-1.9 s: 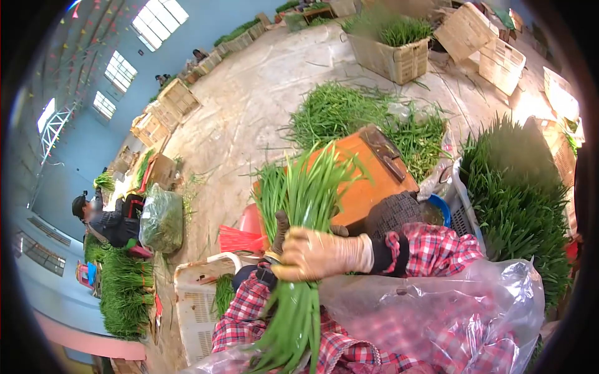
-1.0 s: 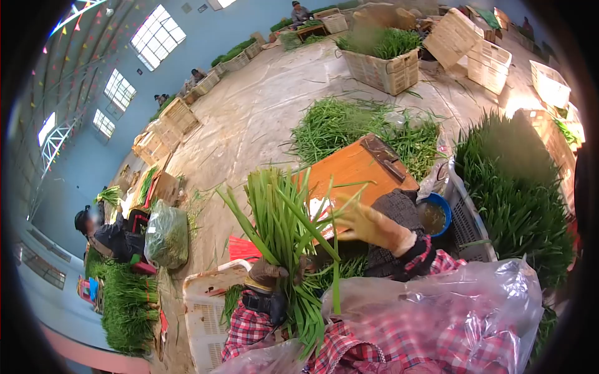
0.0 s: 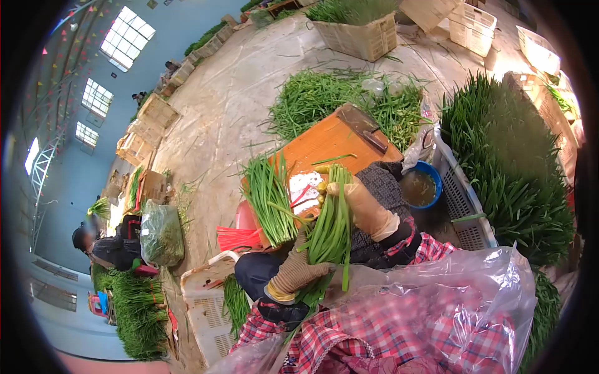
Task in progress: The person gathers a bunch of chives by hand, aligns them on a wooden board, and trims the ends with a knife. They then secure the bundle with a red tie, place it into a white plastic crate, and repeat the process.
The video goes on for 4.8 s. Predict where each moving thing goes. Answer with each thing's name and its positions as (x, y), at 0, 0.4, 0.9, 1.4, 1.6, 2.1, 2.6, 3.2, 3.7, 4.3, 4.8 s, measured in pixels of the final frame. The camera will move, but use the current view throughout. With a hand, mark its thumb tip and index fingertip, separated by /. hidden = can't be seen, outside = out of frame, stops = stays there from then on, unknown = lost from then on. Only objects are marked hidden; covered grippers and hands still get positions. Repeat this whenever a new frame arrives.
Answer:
bunch of green chives: (328, 238) (325, 233) (332, 214) (319, 162) (303, 143) (320, 137) (324, 150) (324, 151) (296, 111) (218, 115) (237, 188)
dark cleaver knife: (363, 129) (363, 129) (363, 129) (359, 121) (358, 118) (373, 116) (364, 119) (364, 130) (375, 99) (342, 111) (350, 119)
left hand: (333, 266)/(315, 221) (316, 203)/(323, 208) (339, 219)/(328, 188) (327, 171)/(327, 154) (312, 149)/(311, 127) (333, 137)/(334, 119) (335, 143)/(339, 136) (334, 145)/(340, 137) (301, 107)/(301, 93) (226, 106)/(220, 107) (247, 184)/(240, 168)
right hand: (329, 186)/(320, 172) (325, 181)/(316, 169) (328, 168)/(325, 160) (347, 105)/(346, 98) (361, 138)/(363, 122) (379, 132)/(381, 121) (378, 139)/(379, 126) (371, 142)/(374, 137) (377, 115)/(377, 99) (350, 127)/(348, 122) (350, 214)/(344, 216)

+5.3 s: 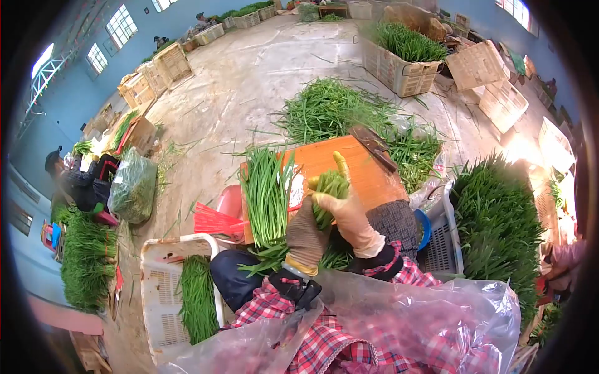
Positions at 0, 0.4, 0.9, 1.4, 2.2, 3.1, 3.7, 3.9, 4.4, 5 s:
bunch of green chives: (316, 213) (326, 183) (263, 248) (230, 206) (327, 206) (232, 226) (207, 239) (202, 243) stops
left hand: (331, 221)/(315, 195) (260, 243)/(315, 246) (237, 223)/(274, 198) (233, 197)/(242, 186) (265, 280)/(249, 230) (221, 216)/(231, 200) (167, 234)/(173, 226) (164, 239)/(170, 230) (178, 244)/(174, 239) (185, 254)/(176, 247)
right hand: (317, 198)/(332, 158) (301, 188)/(296, 141) (298, 334)/(272, 339) (293, 261)/(304, 183) (305, 178)/(300, 176) (236, 162)/(241, 131) (286, 237)/(283, 234) (309, 237)/(311, 240) (265, 240)/(257, 224) (251, 271)/(245, 244)

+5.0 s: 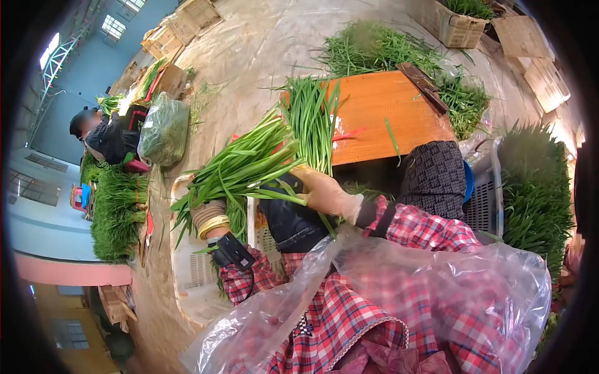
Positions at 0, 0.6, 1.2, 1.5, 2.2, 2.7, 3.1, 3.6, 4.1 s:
bunch of green chives: (239, 170) (237, 179) (233, 189) (230, 205) (237, 190) (227, 190) (272, 114) (341, 37) (312, 154)
left hand: (220, 183)/(209, 176) (180, 183)/(186, 172) (176, 188)/(183, 175) (176, 196)/(181, 187) (184, 188)/(191, 180) (172, 194)/(178, 181) (292, 121)/(295, 111) (264, 167)/(298, 170) (306, 152)/(332, 125)
right hand: (294, 200)/(288, 169) (384, 198)/(385, 198) (296, 194)/(282, 144) (342, 189)/(325, 174) (317, 192)/(315, 181) (388, 188)/(385, 183) (272, 143)/(257, 109) (319, 11)/(311, 26) (323, 207)/(305, 201)

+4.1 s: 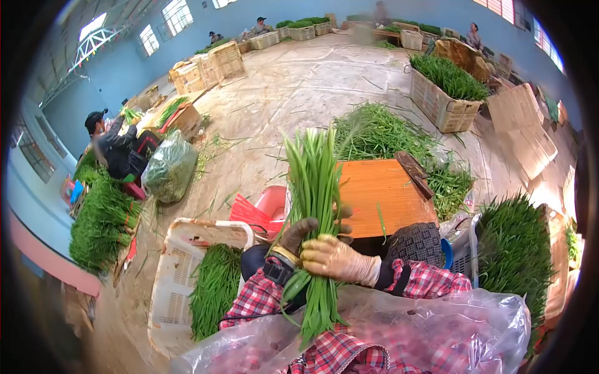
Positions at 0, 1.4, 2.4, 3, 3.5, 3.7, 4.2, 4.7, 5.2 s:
bunch of green chives: (318, 224) (336, 247) (331, 248) (329, 245) (329, 248) (327, 248) (307, 241) (331, 239) (346, 250)
left hand: (316, 222)/(337, 204) (339, 276)/(339, 260) (329, 273)/(328, 256) (328, 272)/(328, 259) (329, 270)/(328, 256) (324, 271)/(321, 254) (309, 269)/(317, 260) (324, 268)/(317, 244) (334, 277)/(332, 244)
right hand: (318, 268)/(305, 261) (383, 226)/(389, 194) (465, 147)/(467, 143) (380, 208)/(379, 203) (370, 205)/(369, 191) (351, 210)/(350, 205) (437, 156)/(450, 147) (361, 223)/(362, 188) (355, 211)/(356, 191)

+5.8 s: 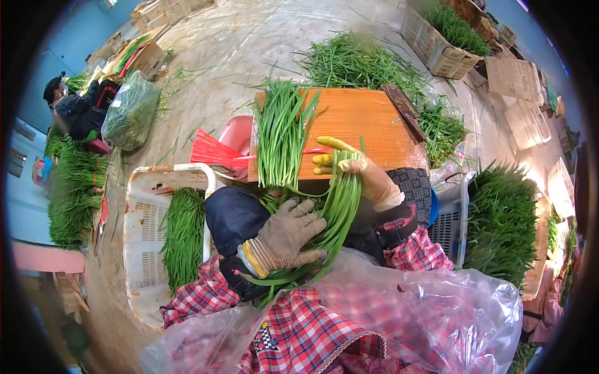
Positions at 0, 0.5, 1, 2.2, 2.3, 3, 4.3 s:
bunch of green chives: (335, 220) (399, 165) (401, 113) (263, 121) (259, 111) (276, 129) (284, 113)
left hand: (321, 253)/(323, 221) (290, 243)/(295, 236) (355, 188)/(400, 178) (275, 127)/(265, 112) (273, 119)/(264, 105) (279, 146)/(261, 128) (186, 248)/(180, 243)
right hand: (344, 164)/(321, 141) (485, 78)/(463, 59) (477, 82)/(488, 40) (299, 164)/(294, 160) (290, 148)/(285, 148) (312, 113)/(313, 105) (200, 173)/(192, 161)

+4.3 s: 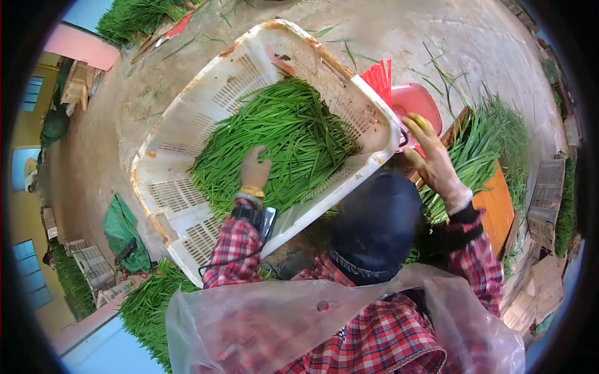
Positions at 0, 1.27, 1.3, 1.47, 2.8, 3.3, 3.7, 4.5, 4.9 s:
stained white plastic crate: (262, 154) (278, 117) (280, 116) (281, 115) (275, 128) (281, 126) (278, 129) (265, 137) (265, 137)
bunch of green chives: (281, 150) (281, 150) (281, 150) (281, 150) (281, 150) (281, 150) (294, 143) (296, 130) (291, 134)
left hand: (267, 160)/(263, 148) (285, 97)/(277, 80) (285, 98)/(275, 83) (286, 100)/(273, 87) (296, 135)/(291, 116) (290, 122)/(287, 104) (303, 153)/(297, 130) (300, 148)/(295, 115) (294, 144)/(288, 116)
right hand: (408, 146)/(408, 119) (374, 114)/(375, 87) (375, 113)/(375, 87) (375, 113)/(375, 87) (376, 113)/(377, 88) (375, 111)/(377, 89) (375, 111)/(377, 89) (316, 217)/(319, 202) (282, 205)/(283, 193)

